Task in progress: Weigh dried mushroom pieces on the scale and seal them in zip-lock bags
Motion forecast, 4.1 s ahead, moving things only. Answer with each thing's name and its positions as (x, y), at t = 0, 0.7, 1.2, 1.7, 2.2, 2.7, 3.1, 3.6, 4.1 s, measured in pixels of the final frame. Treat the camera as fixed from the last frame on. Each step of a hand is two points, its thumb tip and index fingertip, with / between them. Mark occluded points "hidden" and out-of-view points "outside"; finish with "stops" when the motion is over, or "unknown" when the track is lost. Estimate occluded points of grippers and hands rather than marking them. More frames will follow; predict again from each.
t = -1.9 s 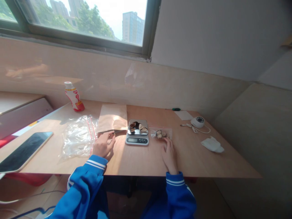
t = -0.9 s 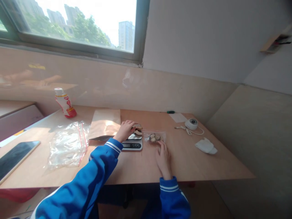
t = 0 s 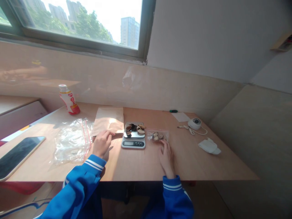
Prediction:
left hand: (110, 135)/(114, 135) (109, 139)/(109, 141) (109, 138)/(110, 136) (112, 137)/(110, 136) (113, 137)/(112, 135) (113, 138)/(112, 137) (113, 138)/(111, 137) (112, 138)/(113, 138) (111, 138)/(114, 136)

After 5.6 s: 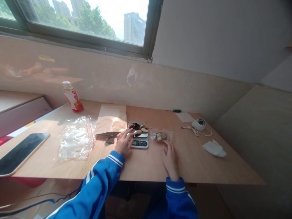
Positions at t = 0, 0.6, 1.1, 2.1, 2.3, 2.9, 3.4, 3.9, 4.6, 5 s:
clear zip-lock bag with red seal: hidden hidden hidden (80, 135) (81, 136) (101, 132) (98, 139) (104, 148) (100, 149) (100, 149)
left hand: (132, 137)/(135, 134) (102, 140)/(105, 134) (92, 142)/(87, 137) (95, 139)/(93, 141) (95, 140)/(94, 142) (104, 148)/(102, 150) (105, 152)/(104, 148) (95, 154)/(96, 153) (86, 153)/(89, 150) (87, 153)/(90, 150)
right hand: (164, 147)/(163, 141) (165, 148)/(163, 141) (164, 149)/(163, 142) (164, 149)/(164, 141) (164, 148)/(168, 140) (141, 150)/(138, 143) (109, 150)/(107, 151) (114, 153)/(116, 158) (146, 142)/(143, 140) (141, 143)/(137, 141)

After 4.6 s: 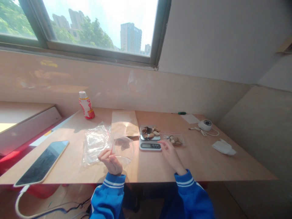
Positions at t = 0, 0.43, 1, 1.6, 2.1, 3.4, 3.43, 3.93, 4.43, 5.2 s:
clear zip-lock bag with red seal: (122, 152) (123, 153) (122, 154) (120, 154) (115, 153) (115, 152) (115, 151) (115, 150) (117, 150) (132, 137)
pale dried mushroom pieces: (156, 133) (156, 133) (156, 133) (161, 138) hidden (154, 157) stops
left hand: (112, 156)/(113, 154) (112, 157)/(114, 154) (109, 157)/(113, 157) (108, 158)/(111, 157) (105, 159)/(107, 158) (106, 156)/(108, 156) (106, 156)/(108, 156) (106, 154)/(109, 154) (109, 154)/(110, 155) (124, 139)/(126, 138)
right hand: (162, 144)/(158, 143) (156, 145)/(152, 144) (158, 136)/(156, 132) (163, 143)/(162, 142) (142, 155)/(141, 145) (161, 138)/(156, 134) (161, 138)/(157, 134) (174, 156)/(169, 153) (172, 156)/(167, 155) (162, 146)/(158, 140)

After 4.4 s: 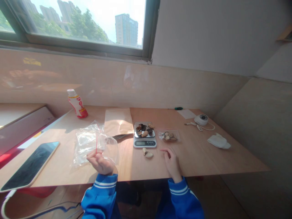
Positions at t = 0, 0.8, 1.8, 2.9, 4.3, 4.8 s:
clear zip-lock bag with red seal: (108, 150) (124, 136) (130, 140) (131, 139) (130, 142) hidden
bunch of dried mushroom pieces: (144, 130) (144, 130) (140, 129) (136, 134) (130, 140) hidden
left hand: (99, 155)/(101, 155) (116, 138)/(119, 136) (118, 138)/(121, 136) stops
right hand: (166, 152)/(161, 152) (156, 143)/(152, 138) (146, 130)/(145, 124) (141, 133)/(139, 126) (147, 128)/(141, 125) (148, 126)/(147, 124)

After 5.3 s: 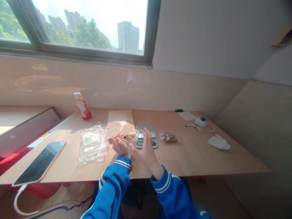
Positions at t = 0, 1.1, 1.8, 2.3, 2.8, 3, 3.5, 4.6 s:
right hand: (131, 144)/(139, 130) (164, 137)/(159, 138) (166, 142)/(161, 143) (163, 142)/(161, 142) (165, 141)/(163, 142) (164, 141)/(162, 142) (164, 141)/(162, 141) (162, 140)/(159, 142)

